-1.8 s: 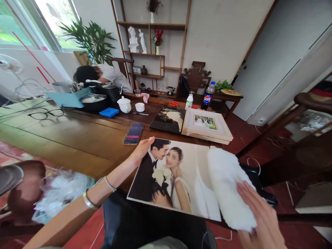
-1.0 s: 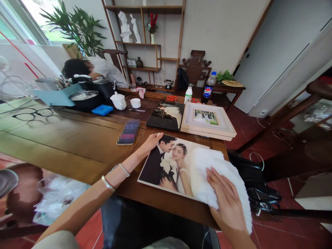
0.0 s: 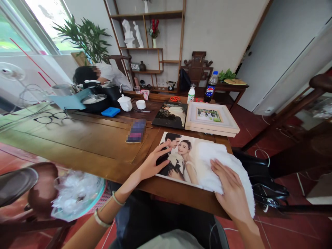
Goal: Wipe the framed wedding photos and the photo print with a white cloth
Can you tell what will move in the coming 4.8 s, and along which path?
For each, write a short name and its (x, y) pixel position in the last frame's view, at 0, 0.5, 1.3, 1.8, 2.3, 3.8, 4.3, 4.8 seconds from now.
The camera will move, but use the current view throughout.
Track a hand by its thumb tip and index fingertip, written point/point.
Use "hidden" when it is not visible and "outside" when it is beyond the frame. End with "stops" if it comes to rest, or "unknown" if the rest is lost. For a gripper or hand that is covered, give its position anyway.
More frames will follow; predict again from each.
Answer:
white cloth: (225, 174) (222, 162) (239, 168) (251, 173) (220, 162) (211, 149) (207, 177) (210, 156)
right hand: (222, 187)/(210, 167) (228, 178)/(218, 165) unknown

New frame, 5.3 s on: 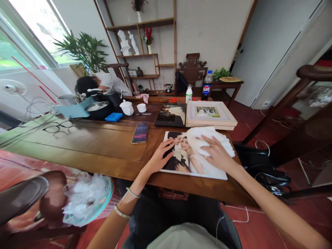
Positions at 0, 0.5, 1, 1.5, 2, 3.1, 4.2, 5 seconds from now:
white cloth: (210, 143) (202, 156) (197, 170) (179, 133) (213, 142) (212, 151) (210, 166) (209, 155)
right hand: (209, 157)/(199, 154) (199, 178)/(188, 170) (194, 192)/(183, 186) (168, 136)/(168, 136) (207, 149)/(208, 153) (210, 170)/(203, 169) (208, 183)/(199, 178) (207, 171)/(197, 164)

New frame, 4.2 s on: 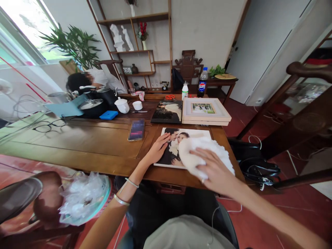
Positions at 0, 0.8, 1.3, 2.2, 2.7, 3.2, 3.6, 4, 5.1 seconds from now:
white cloth: (205, 159) (204, 149) (198, 149) (182, 154) (207, 153) (173, 131) (207, 138) (205, 161) (209, 140)
right hand: (204, 175)/(195, 172) (202, 164)/(192, 159) (192, 167)/(184, 161) (168, 169)/(165, 159) (202, 168)/(192, 160) (162, 134)/(159, 132) (202, 144)/(196, 140) (203, 182)/(191, 175) (201, 146)/(196, 141)

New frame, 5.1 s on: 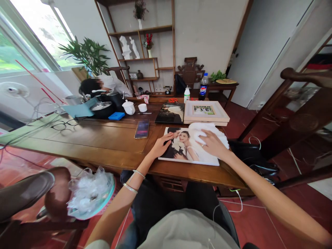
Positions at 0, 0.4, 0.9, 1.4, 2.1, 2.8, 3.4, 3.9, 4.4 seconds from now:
white cloth: (208, 137) (203, 154) (204, 133) (203, 150) (199, 156) (190, 155) (191, 159) (207, 134) (201, 150)
right hand: (201, 142)/(197, 138) (199, 174)/(192, 169) (200, 139)/(193, 135) (209, 165)/(200, 167) (191, 177)/(189, 174) (173, 168)/(175, 163) (179, 180)/(177, 177) (197, 139)/(196, 138) (199, 167)/(189, 163)

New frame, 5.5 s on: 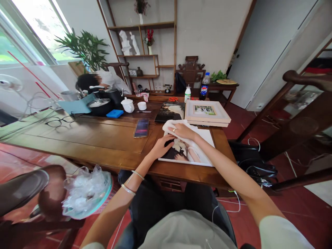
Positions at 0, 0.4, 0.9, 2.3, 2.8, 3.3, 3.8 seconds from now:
white cloth: (179, 129) (202, 132) (202, 160) (204, 142) (201, 134) (195, 155) (210, 143)
right hand: (168, 127)/(171, 132) (193, 131)/(192, 133) (202, 180)/(199, 182) (195, 154)/(190, 150) (193, 142)/(187, 138) (189, 176)/(184, 172) (198, 151)/(196, 147)

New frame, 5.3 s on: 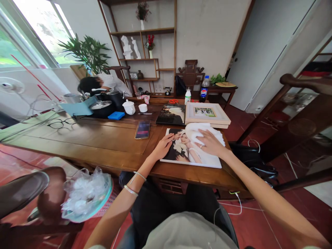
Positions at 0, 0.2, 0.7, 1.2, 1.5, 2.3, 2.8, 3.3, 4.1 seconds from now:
white cloth: (204, 135) (210, 145) (201, 140) (200, 160) (197, 136) (186, 157) (196, 134) (198, 133) (210, 134)
right hand: (197, 144)/(195, 141) (203, 156)/(198, 150) (195, 148)/(189, 143) (196, 179)/(189, 175) (189, 144)/(184, 138) (178, 179)/(172, 171) (189, 135)/(184, 135) (194, 136)/(189, 134) (202, 140)/(202, 138)

